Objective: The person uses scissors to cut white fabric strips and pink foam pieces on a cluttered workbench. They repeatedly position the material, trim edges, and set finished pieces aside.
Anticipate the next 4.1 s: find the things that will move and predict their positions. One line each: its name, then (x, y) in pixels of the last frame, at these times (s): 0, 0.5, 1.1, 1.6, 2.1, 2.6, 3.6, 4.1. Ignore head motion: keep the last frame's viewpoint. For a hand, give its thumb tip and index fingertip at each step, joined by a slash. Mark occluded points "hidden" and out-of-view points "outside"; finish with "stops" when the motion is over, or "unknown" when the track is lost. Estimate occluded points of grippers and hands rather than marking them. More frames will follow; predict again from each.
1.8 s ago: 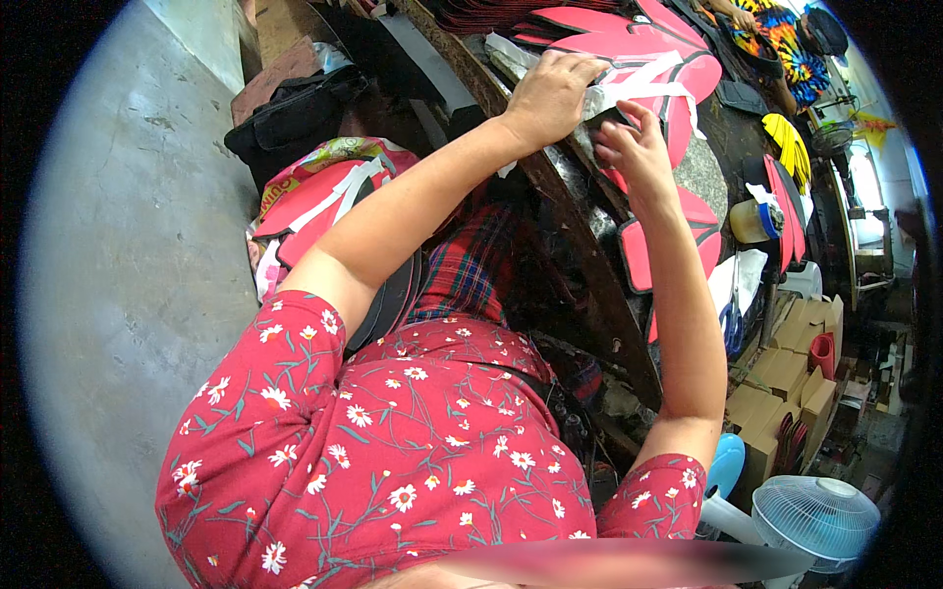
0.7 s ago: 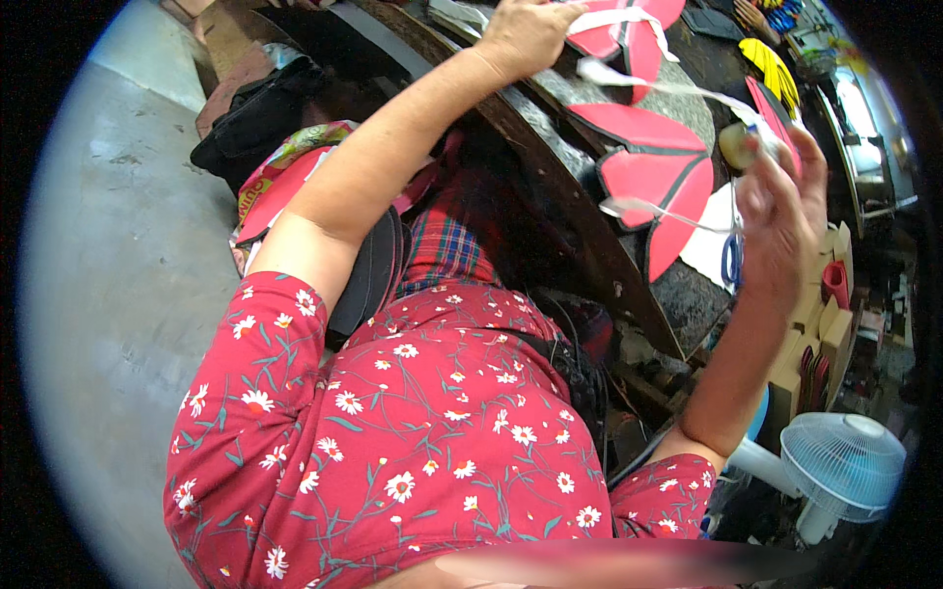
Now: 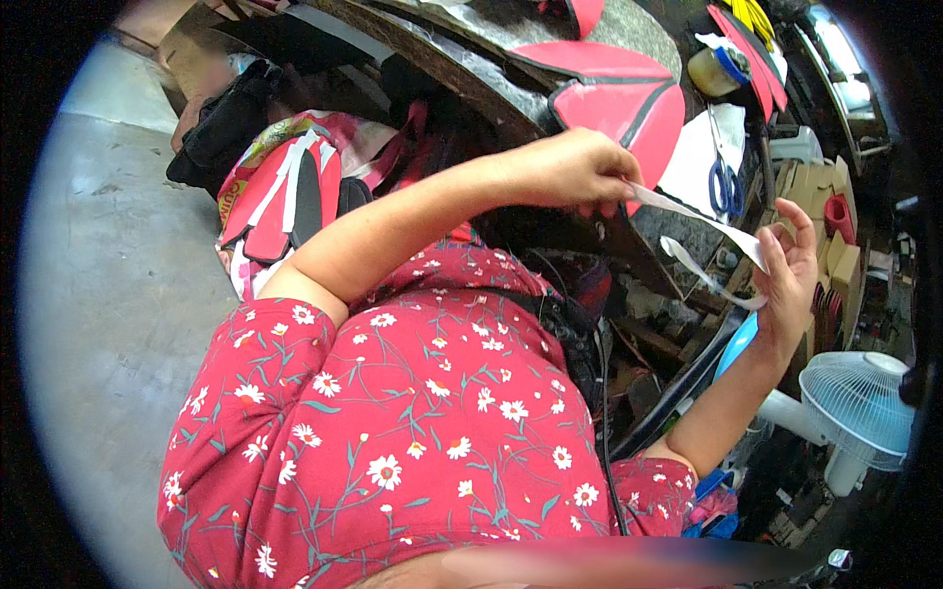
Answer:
pink foam shoe upper: (619, 109) (619, 109) (613, 104) (607, 118) (605, 116) (614, 116) (591, 120) (596, 121)
white fabric strip: (737, 239) (719, 233) (675, 153) (616, 87) (620, 86) (658, 102) (654, 107) (653, 96)
left hand: (630, 198)/(636, 198) (632, 210)/(622, 202) (607, 154)/(607, 117) (571, 156)/(583, 122) (574, 153)/(587, 115) (615, 126)/(615, 92) (615, 127)/(618, 103) (626, 132)/(619, 104)
right hand: (765, 226)/(778, 200) (644, 211)/(644, 177) (678, 152)/(672, 150) (625, 79)/(624, 86) (628, 78)/(627, 85) (669, 102)/(677, 106) (659, 114)/(670, 124) (659, 92)/(666, 104)

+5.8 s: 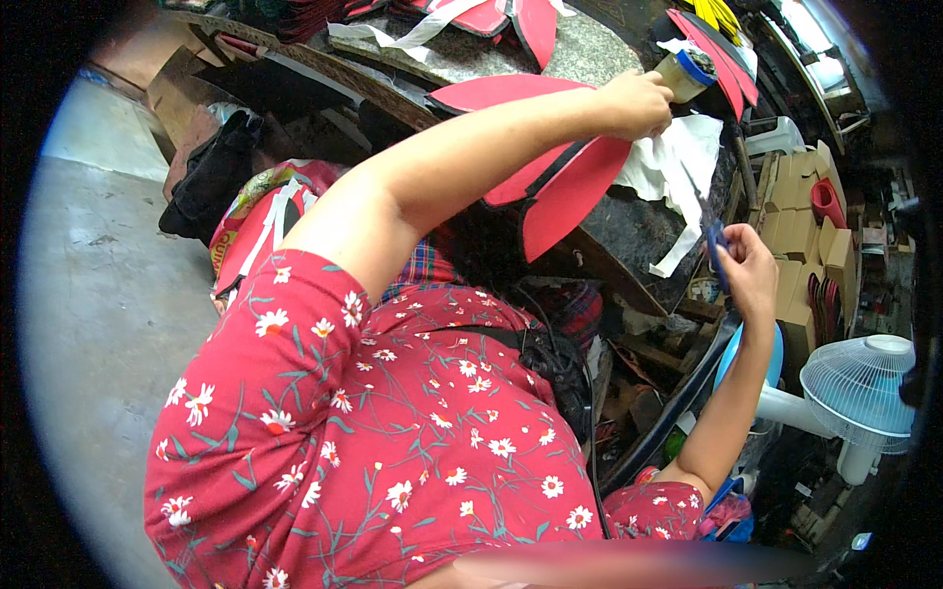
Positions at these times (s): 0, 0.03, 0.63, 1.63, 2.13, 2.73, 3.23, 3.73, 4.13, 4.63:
pink foam shoe upper: (548, 156) (548, 156) (548, 156) (537, 164) (532, 167) (517, 159) (564, 120) (575, 127) stops
white fabric strip: (681, 199) (680, 199) (661, 104) (657, 184) (655, 208) (757, 238) (721, 227) (672, 215) (642, 194) (642, 184)
blue-handled scissors: (709, 224) (705, 224) (668, 184) (694, 171) (697, 186) (703, 207) (703, 207) hidden hidden hidden
left hand: (649, 129)/(657, 127) (650, 128)/(656, 125) (684, 108)/(681, 100) (636, 150)/(635, 137) (627, 130)/(631, 141) (584, 209)/(606, 166) (622, 175)/(646, 161) (569, 117)/(574, 110) (564, 113)/(573, 111) (565, 149)/(574, 112)
right hand: (713, 242)/(721, 234) (707, 250)/(720, 244) (651, 188)/(682, 197) (687, 166)/(695, 137) (645, 146)/(631, 131) (776, 206)/(769, 191) (729, 201)/(726, 179) (638, 149)/(636, 151) (581, 138)/(586, 146) (585, 133)/(588, 136)

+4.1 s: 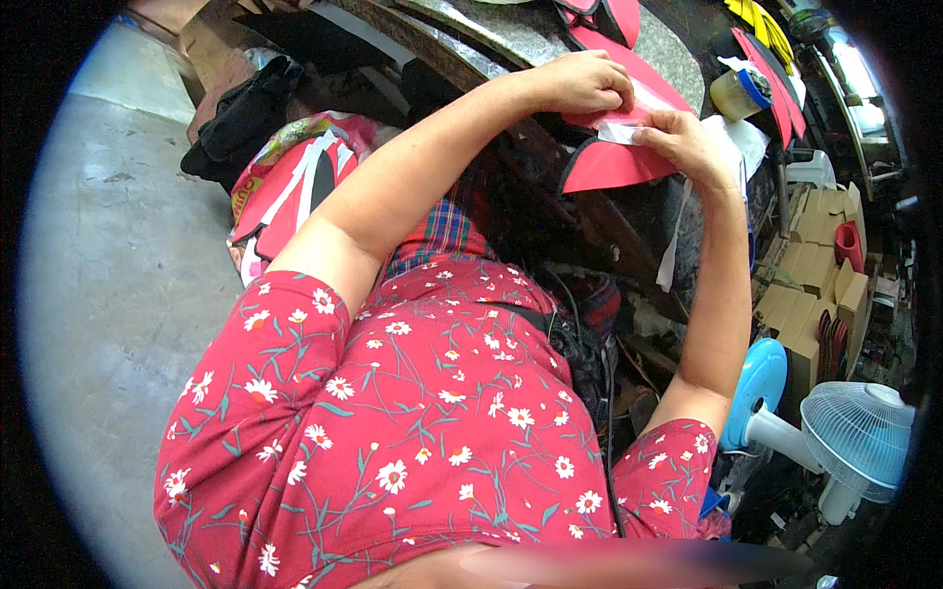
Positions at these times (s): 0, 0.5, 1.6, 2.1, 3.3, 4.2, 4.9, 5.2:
pink foam shoe upper: (619, 118) (622, 120) (630, 117) (620, 118) (596, 106) (578, 109) stops
white fabric strip: (682, 199) (684, 190) (680, 134) (672, 135) (691, 152) (700, 170) stops
blue-handled scissors: hidden hidden hidden hidden hidden (735, 221) (693, 234) (688, 229)
left hand: (617, 106)/(626, 105) (613, 141)/(627, 106) (636, 138)/(640, 124) (606, 152)/(624, 125) (655, 181)/(670, 151) (612, 194)/(633, 139) (647, 179)/(637, 141) (644, 181)/(637, 143)
right hand: (631, 133)/(634, 142) (634, 129)/(637, 133) (675, 127)/(676, 133) (671, 129)/(673, 138) (684, 148)/(702, 149) (732, 242)/(747, 244) (677, 244)/(692, 262) (673, 232)/(686, 255)

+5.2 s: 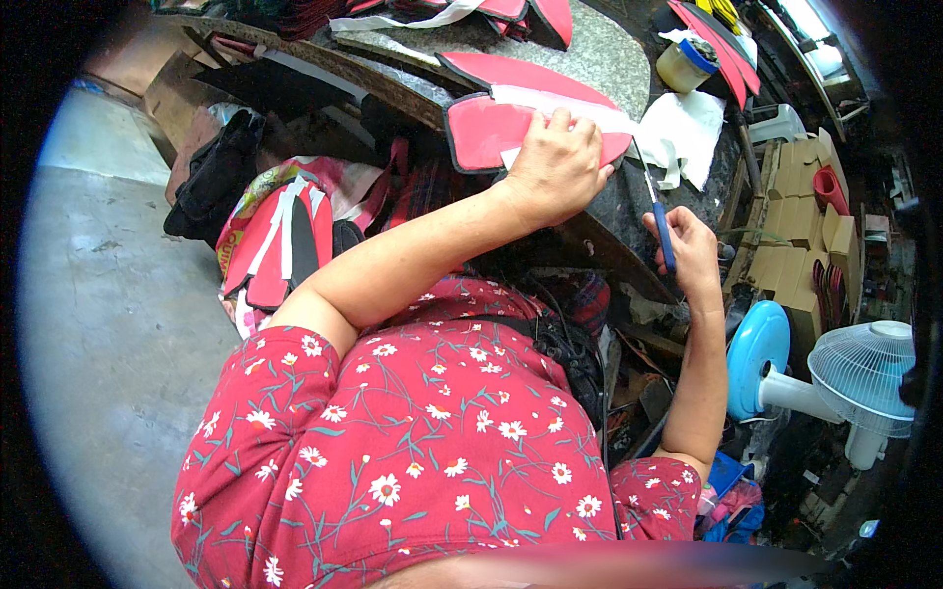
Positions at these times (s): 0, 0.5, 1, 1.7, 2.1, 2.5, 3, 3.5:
pink foam shoe upper: (530, 118) (530, 121) (527, 122) (541, 150) (548, 122) (462, 186) (305, 238) (305, 243)
blue-handled scissors: (657, 209) (646, 199) (653, 201) (693, 183) (694, 206) stops
left hand: (604, 171)/(590, 135) (604, 172)/(589, 134) (603, 176)/(586, 140) (616, 143)/(612, 99) (517, 179)/(567, 146) (418, 177)/(458, 148) (289, 281)/(294, 251) (330, 215)/(314, 192)
right hand: (643, 215)/(661, 236) (634, 208)/(653, 225) (641, 206)/(649, 224) (692, 186)/(711, 183) (617, 187)/(623, 167) (629, 184)/(633, 167) (629, 184)/(632, 170) (624, 189)/(625, 176)

